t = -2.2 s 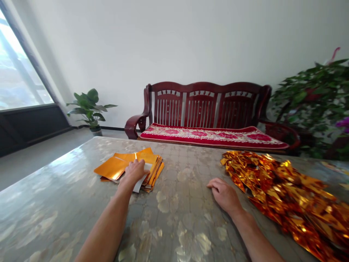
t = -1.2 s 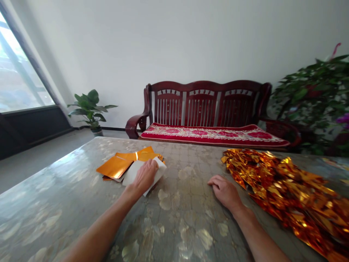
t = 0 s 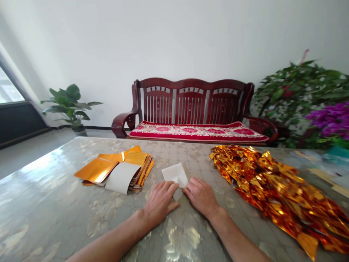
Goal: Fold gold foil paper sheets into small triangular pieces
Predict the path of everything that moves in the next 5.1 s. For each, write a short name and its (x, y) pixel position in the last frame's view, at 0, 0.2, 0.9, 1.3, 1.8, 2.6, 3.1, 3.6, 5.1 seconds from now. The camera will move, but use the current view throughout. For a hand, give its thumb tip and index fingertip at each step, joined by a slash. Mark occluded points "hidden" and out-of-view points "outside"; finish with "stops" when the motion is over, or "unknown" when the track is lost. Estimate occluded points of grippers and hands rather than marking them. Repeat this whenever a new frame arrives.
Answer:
gold foil sheet with white back: (176, 179) (176, 179) (179, 176) (174, 176) (176, 179) (178, 180) (176, 177) (175, 174) (183, 176)
left hand: (177, 203)/(179, 188) (177, 201)/(180, 188) (171, 192)/(182, 183) (171, 192)/(176, 177) (170, 186)/(173, 186) (173, 193)/(179, 179) (177, 195)/(179, 188) (168, 186)/(170, 188) (176, 186)/(175, 190)
right hand: (184, 189)/(188, 192) (184, 188)/(189, 193) (185, 186)/(189, 194) (181, 195)/(180, 184) (187, 185)/(181, 181) (190, 182)/(184, 182) (181, 186)/(181, 190) (182, 185)/(180, 188) (193, 187)/(192, 190)

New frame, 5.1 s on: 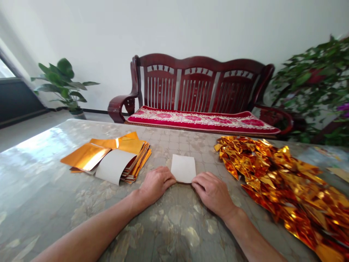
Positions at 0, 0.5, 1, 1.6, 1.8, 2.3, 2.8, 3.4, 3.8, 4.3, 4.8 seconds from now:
left hand: (175, 179)/(174, 184) (175, 177)/(171, 181) (173, 173)/(168, 178) (172, 174)/(167, 177) (172, 174)/(167, 177) (172, 174)/(167, 177) (172, 173)/(166, 177) (171, 173)/(166, 177) (172, 173)/(166, 177) (172, 173)/(172, 169) (175, 183)/(179, 177)
right hand: (194, 182)/(193, 185) (194, 179)/(196, 184) (192, 175)/(195, 180) (192, 175)/(196, 180) (191, 175)/(196, 180) (191, 174)/(196, 180) (191, 174)/(196, 180) (191, 174)/(196, 180) (192, 174)/(196, 180) (192, 174)/(196, 179) (192, 174)/(194, 173)

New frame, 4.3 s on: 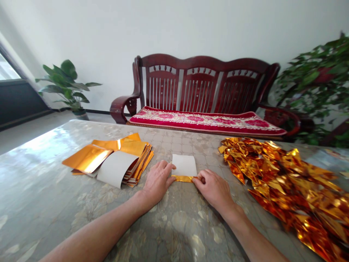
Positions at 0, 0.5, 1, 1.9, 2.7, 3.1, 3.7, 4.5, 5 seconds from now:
left hand: (174, 176)/(174, 172) (178, 187)/(183, 180) (177, 189)/(180, 186) (175, 192)/(176, 191) (180, 194)/(183, 193) (183, 193)/(190, 188) (184, 191)/(189, 175) (175, 180)/(179, 177) (178, 178)/(177, 178)
right hand: (196, 178)/(200, 183) (195, 177)/(198, 177) (191, 185)/(186, 183) (198, 178)/(201, 181) (200, 175)/(202, 176) (206, 170)/(208, 165) (195, 183)/(189, 182) (193, 182)/(192, 184) (192, 180)/(192, 181)

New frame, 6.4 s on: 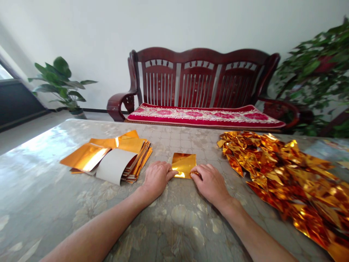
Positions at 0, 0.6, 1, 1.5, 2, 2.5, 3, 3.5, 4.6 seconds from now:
left hand: (177, 170)/(168, 175) (176, 171)/(169, 175) (176, 171)/(170, 175) (176, 171)/(169, 175) (176, 172)/(169, 174) (179, 178)/(184, 177) (179, 182)/(183, 179) (179, 181)/(182, 180) (179, 170)/(181, 172)
right hand: (194, 173)/(192, 174) (196, 172)/(194, 173) (197, 171)/(194, 173) (196, 171)/(194, 174) (195, 172)/(194, 172) (194, 172)/(193, 173) (190, 177)/(185, 175) (191, 177)/(185, 176) (193, 176)/(189, 174)

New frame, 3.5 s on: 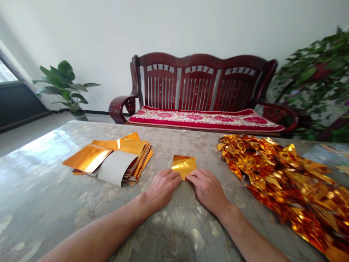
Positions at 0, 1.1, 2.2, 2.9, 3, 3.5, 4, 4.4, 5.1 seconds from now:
left hand: (179, 183)/(183, 182) (179, 172)/(181, 174) (177, 178)/(178, 182) (175, 175)/(171, 179) (175, 175)/(171, 179) (175, 175)/(170, 178) (175, 175)/(169, 177) (175, 176)/(171, 174) (178, 183)/(182, 176)
right hand: (191, 179)/(185, 178) (193, 178)/(189, 176) (190, 180)/(191, 183) (190, 177)/(193, 181) (190, 176)/(193, 181) (190, 176)/(192, 181) (190, 176)/(193, 179) (191, 176)/(193, 178) (188, 183)/(184, 181)

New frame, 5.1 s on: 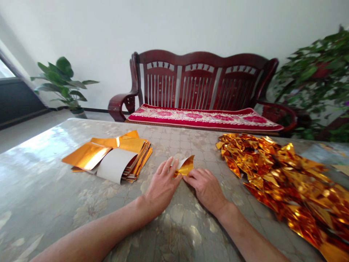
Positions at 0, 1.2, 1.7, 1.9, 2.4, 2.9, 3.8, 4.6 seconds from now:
left hand: (177, 181)/(181, 174) (174, 186)/(176, 187) (178, 178)/(178, 179) (180, 179)/(181, 179) (181, 181)/(189, 175) (180, 174)/(179, 177) (178, 182)/(177, 183) (175, 173)/(170, 177)
right hand: (187, 181)/(183, 179) (197, 172)/(198, 172) (198, 168)/(200, 162) (191, 173)/(197, 161) (196, 173)/(192, 160) (194, 174)/(187, 171) (189, 182)/(185, 181) (190, 175)/(190, 176)

